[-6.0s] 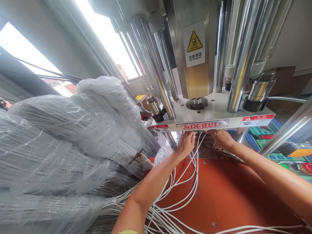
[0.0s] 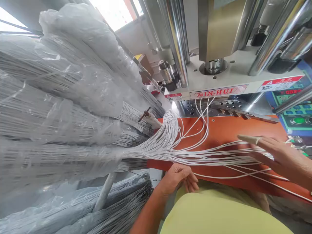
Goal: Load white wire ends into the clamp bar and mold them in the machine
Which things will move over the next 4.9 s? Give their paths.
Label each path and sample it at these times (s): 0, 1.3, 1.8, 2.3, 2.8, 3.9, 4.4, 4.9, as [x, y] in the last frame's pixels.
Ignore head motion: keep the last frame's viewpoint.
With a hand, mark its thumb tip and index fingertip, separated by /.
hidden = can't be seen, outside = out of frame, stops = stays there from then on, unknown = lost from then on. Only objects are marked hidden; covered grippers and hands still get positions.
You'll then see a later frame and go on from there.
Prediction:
slotted metal clamp bar: [253, 116] [253, 116] [253, 116] [253, 116] [253, 116] [241, 120] [239, 124] [238, 124]
small bunch of white wires with green tips: hidden [213, 148] [214, 154] [240, 153] [250, 142] [225, 132] [231, 136] [232, 134]
left hand: [191, 171]/[197, 185] [207, 153]/[204, 153] [215, 152]/[214, 144] [227, 184]/[223, 176] [259, 150]/[255, 153] [238, 132]/[233, 137] [245, 140]/[239, 143] [246, 142]/[239, 140]
right hand: [251, 153]/[241, 139] [229, 146]/[220, 141] [221, 142]/[212, 136] [259, 136]/[253, 137] [275, 134]/[265, 113] [255, 129]/[249, 125] [248, 139]/[243, 134] [249, 138]/[245, 136]

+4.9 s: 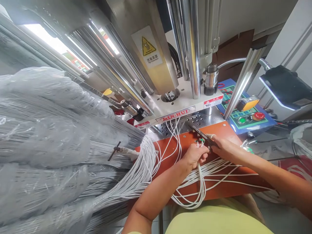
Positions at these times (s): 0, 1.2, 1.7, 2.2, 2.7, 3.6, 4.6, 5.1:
small bunch of white wires with green tips: [200, 147] [200, 146] [192, 143] [193, 144] [192, 144] [198, 149] [195, 146] [197, 146]
left hand: [211, 151]/[206, 151] [210, 149]/[206, 150] [196, 138]/[196, 139] [196, 139]/[193, 136] [198, 141]/[196, 140] [204, 145]/[205, 145] [200, 140]/[198, 138] [200, 140]/[201, 141]
right hand: [214, 146]/[211, 145] [211, 151]/[208, 146] [208, 150]/[204, 136] [209, 150]/[204, 137] [208, 150]/[205, 140] [209, 148]/[206, 139] [209, 149]/[206, 139] [209, 149]/[206, 134]

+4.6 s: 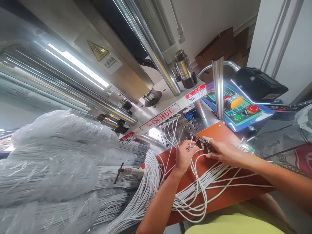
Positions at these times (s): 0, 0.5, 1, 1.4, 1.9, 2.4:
small bunch of white wires with green tips: [194, 153] [197, 152] [195, 152] [191, 145] [193, 150] [194, 149]
left hand: [198, 147]/[196, 144] [199, 146]/[200, 146] [198, 145]/[197, 143] [187, 133]/[186, 129] [188, 140]/[191, 139] [192, 143]/[194, 143]

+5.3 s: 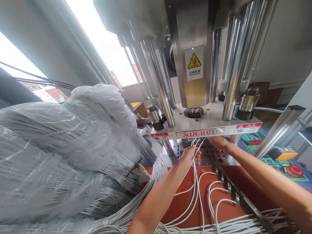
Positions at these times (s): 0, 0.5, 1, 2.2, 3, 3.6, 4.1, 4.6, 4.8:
slotted metal clamp bar: hidden hidden [217, 154] [242, 172] stops
small bunch of white wires: [195, 148] [197, 147] [199, 159] [197, 188] outside [222, 213] [220, 217] outside [224, 231]
left hand: [197, 144]/[198, 149] [203, 143]/[202, 150] [205, 164]/[209, 166] [209, 193]/[209, 192] [146, 129]/[146, 136] [236, 227]/[232, 211] [228, 215]/[227, 216] outside outside/[234, 227]

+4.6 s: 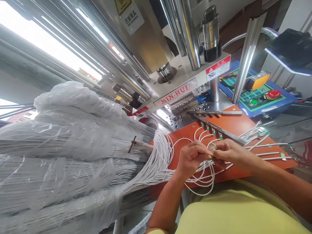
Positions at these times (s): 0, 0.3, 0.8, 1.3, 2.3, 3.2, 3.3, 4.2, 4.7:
small bunch of white wires: [208, 159] [206, 158] [204, 163] [202, 163] [202, 157] [204, 154] [205, 154] [208, 155] [210, 158]
left hand: [211, 156]/[211, 156] [209, 157]/[208, 152] [199, 158]/[202, 163] [193, 160]/[196, 167] [197, 152]/[201, 163] [200, 147]/[201, 154] [204, 149]/[204, 154] [206, 154]/[207, 154] [208, 157]/[211, 163]
right hand: [210, 154]/[216, 162] [210, 152]/[212, 158] [207, 157]/[204, 161] [199, 158]/[200, 161] [229, 163]/[224, 144] [208, 150]/[208, 152] [210, 146]/[208, 142] [212, 149]/[210, 151] [214, 154]/[217, 160]

